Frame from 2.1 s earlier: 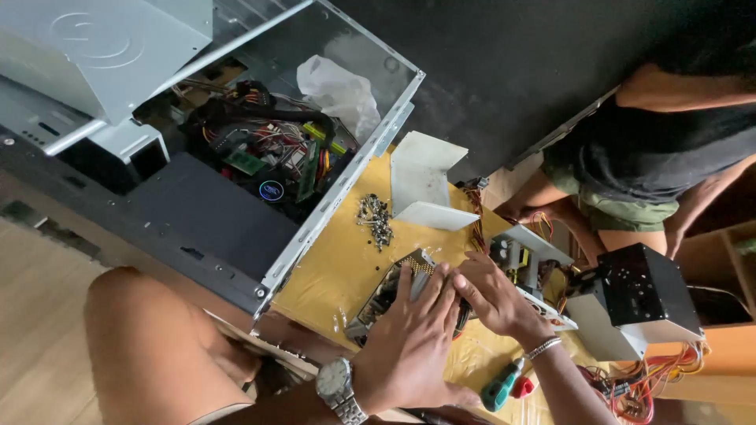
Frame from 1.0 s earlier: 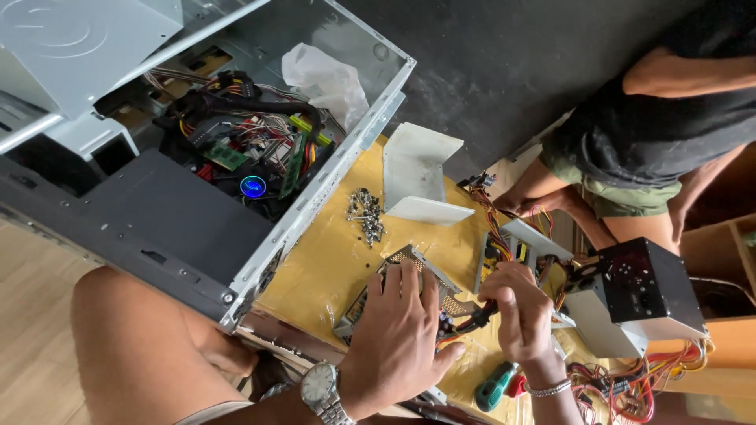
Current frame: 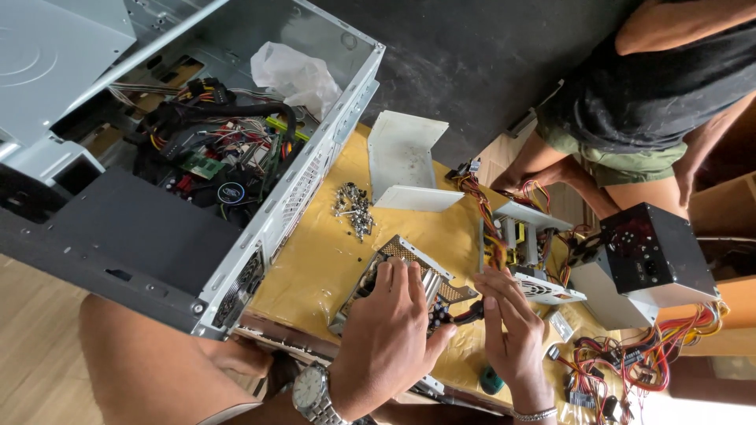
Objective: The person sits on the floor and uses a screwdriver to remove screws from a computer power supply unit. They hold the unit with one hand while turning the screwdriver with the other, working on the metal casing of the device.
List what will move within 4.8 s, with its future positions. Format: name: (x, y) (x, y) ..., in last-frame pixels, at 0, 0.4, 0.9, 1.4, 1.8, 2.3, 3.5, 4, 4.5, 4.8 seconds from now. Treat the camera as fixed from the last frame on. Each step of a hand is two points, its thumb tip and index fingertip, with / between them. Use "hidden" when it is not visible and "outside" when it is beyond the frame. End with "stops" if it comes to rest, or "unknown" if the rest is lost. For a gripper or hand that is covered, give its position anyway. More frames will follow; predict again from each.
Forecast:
open power supply unit with silver heatsinks: (399, 301) (405, 303) (403, 305) (390, 312) (392, 316) (403, 322) (398, 338) (403, 339) (404, 335) (397, 335)
left hand: (458, 325)/(411, 260) (456, 326)/(413, 266) (389, 379)/(354, 284) (385, 370)/(353, 309) (375, 368)/(349, 314) (376, 375)/(352, 345) (397, 421)/(394, 352) (388, 396)/(378, 330) (391, 395)/(377, 344) (390, 398)/(367, 325)
right hand: (492, 299)/(474, 282) (490, 294)/(470, 273) (410, 335)/(414, 283) (372, 316)/(386, 265) (373, 315)/(395, 283) (396, 325)/(422, 292) (392, 358)/(398, 314) outside/(451, 391) (442, 374)/(449, 343) (408, 331)/(415, 282)

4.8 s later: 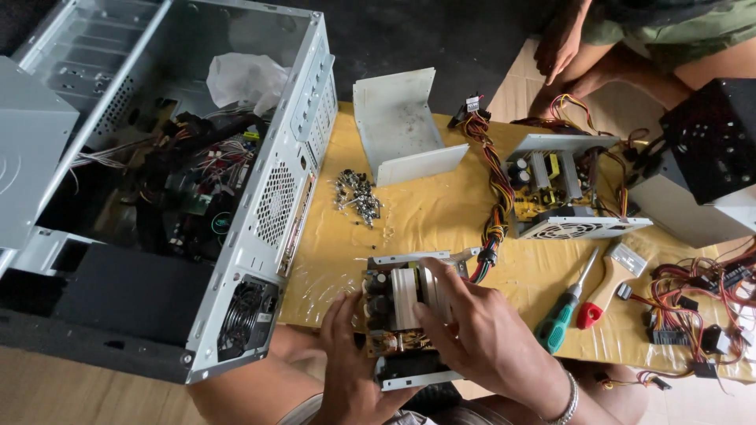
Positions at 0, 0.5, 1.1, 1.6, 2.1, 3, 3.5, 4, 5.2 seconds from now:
open power supply unit with silver heatsinks: (413, 316) (420, 317) (455, 275) (469, 254) (521, 242) (500, 244) stops
green-handled screwdriver: (567, 305) (567, 305) (567, 305) (567, 305) (589, 351) (589, 372) (583, 366) (614, 360) (613, 358)
left hand: (425, 378)/(386, 310) (421, 381)/(366, 306) (457, 334)/(421, 291) (483, 327)/(444, 283) (566, 286)/(562, 272) (554, 294)/(566, 269) stops
right hand: (420, 312)/(417, 259) (440, 304)/(431, 259) (560, 279)/(564, 262) (527, 324)/(561, 295) (614, 388)/(574, 355) (616, 409)/(578, 377) (608, 386)/(564, 373) (588, 398)/(603, 357) (601, 383)/(593, 362)

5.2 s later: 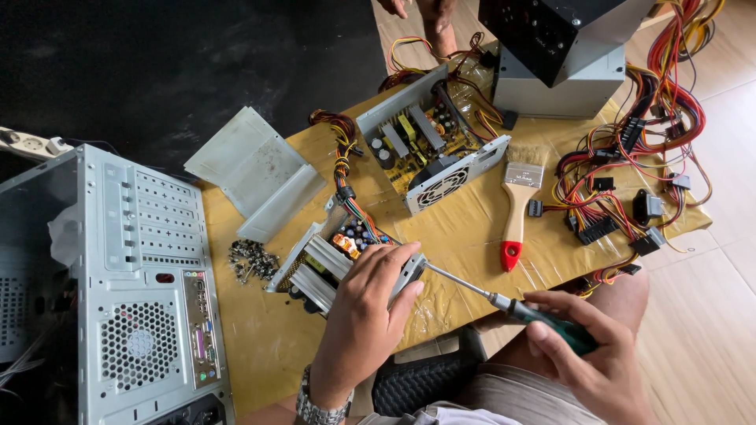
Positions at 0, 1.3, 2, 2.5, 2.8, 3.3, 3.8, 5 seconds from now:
green-handled screwdriver: (513, 307) (510, 311) (509, 314) (510, 310) (508, 311) (509, 310) (515, 307) (476, 260)
right hand: (531, 326)/(524, 304) (542, 312)/(515, 312) (531, 329)/(523, 303) (522, 337)/(528, 305) (517, 336)/(528, 296) (521, 328)/(526, 306) (530, 324)/(535, 302) (426, 270)/(427, 281)

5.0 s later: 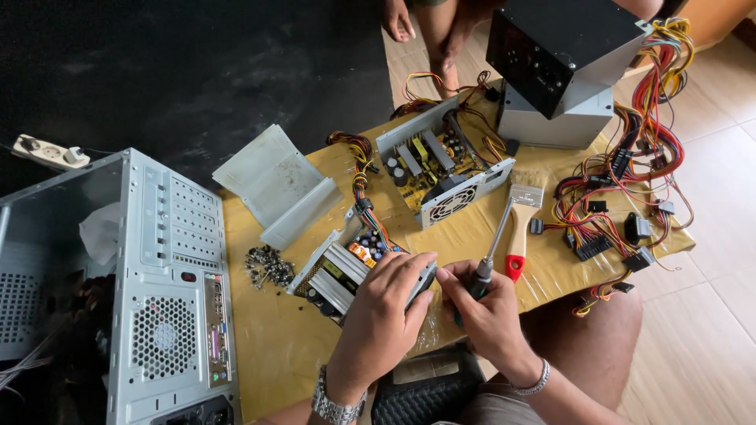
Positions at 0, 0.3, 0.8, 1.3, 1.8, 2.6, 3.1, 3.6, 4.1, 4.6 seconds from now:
open power supply unit with silver heatsinks: (358, 272) (358, 273) (360, 273) (359, 273) (360, 274) (360, 273) (352, 281) (339, 296) stops
green-handled screwdriver: (486, 266) (483, 270) (476, 272) (473, 264) (474, 274) (478, 271) (483, 296) (487, 292) (471, 295) (459, 345)
left hand: (431, 288)/(435, 256) (432, 289)/(436, 256) (419, 293)/(436, 256) (419, 293)/(438, 254) (419, 293)/(438, 256) (422, 293)/(437, 257) (435, 298)/(443, 301) (431, 310)/(427, 310) (271, 323)/(269, 321) (290, 341)/(294, 326)
right hand: (439, 274)/(440, 285) (440, 274)/(439, 282) (439, 280)/(439, 279) (441, 273)/(440, 283) (440, 279)/(441, 274) (444, 279)/(442, 284) (451, 304)/(445, 304) (458, 302)/(447, 300) (440, 310)/(434, 303) (457, 374)/(449, 329)

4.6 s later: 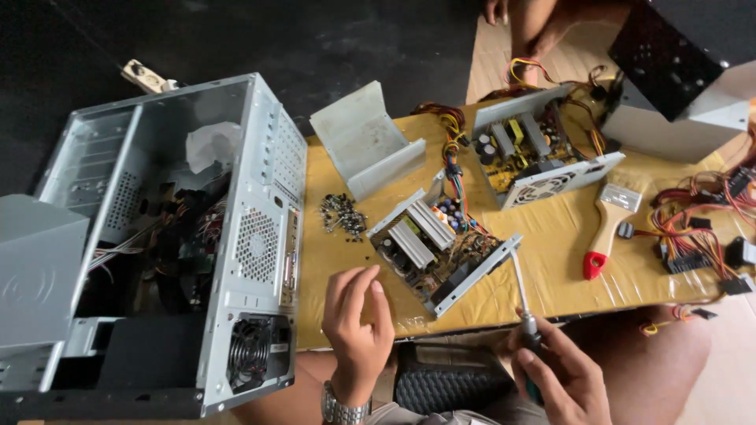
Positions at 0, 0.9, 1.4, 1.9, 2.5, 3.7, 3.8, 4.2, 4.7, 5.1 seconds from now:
open power supply unit with silver heatsinks: (439, 248) (453, 234) stops
green-handled screwdriver: (529, 327) (552, 343) (567, 345) (568, 335) (585, 326) (580, 330) (576, 330) (576, 330) (583, 326) (570, 331)
left hand: (372, 281)/(378, 268) (498, 265)/(509, 249) (497, 271)/(510, 248) (499, 269)/(508, 248) (502, 268)/(509, 239) (501, 270)/(511, 244) (499, 270)/(510, 244) (501, 270)/(510, 244) (501, 267)/(514, 244) (500, 262)/(512, 241)
right hand: (523, 354)/(520, 310) (558, 366)/(541, 332) (584, 348)/(551, 351) (583, 343)/(559, 334) (592, 352)/(603, 331) (595, 351)/(595, 330) (611, 334)/(587, 333) (604, 340)/(587, 334) (593, 353)/(596, 328) (601, 344)/(579, 327)

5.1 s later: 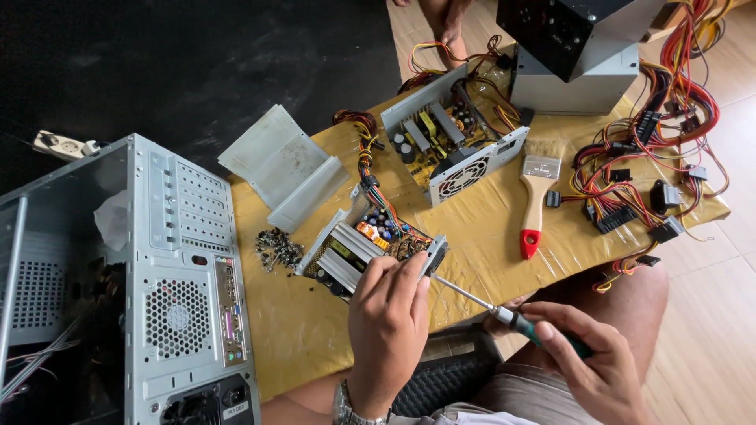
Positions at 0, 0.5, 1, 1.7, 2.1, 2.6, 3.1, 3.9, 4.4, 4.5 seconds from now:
green-handled screwdriver: (513, 319) (513, 318) (512, 321) (514, 323) (514, 324) (532, 312) (485, 275) (477, 265) (488, 285) (489, 288)
left hand: (419, 275)/(423, 252) (421, 275)/(424, 253) (425, 276)/(426, 254) (425, 271)/(428, 255) (422, 270)/(430, 257) (425, 272)/(431, 259) (426, 274)/(424, 262) (422, 278)/(427, 266) (441, 301)/(444, 291) (446, 318)/(451, 305)
right hand: (541, 327)/(521, 312) (527, 336)/(528, 317) (534, 331)/(515, 324) (517, 344)/(523, 318) (516, 342)/(526, 316) (552, 332)/(535, 301) (443, 282)/(449, 295) (431, 274)/(437, 282) (447, 301)/(454, 311) (454, 309)/(453, 312)

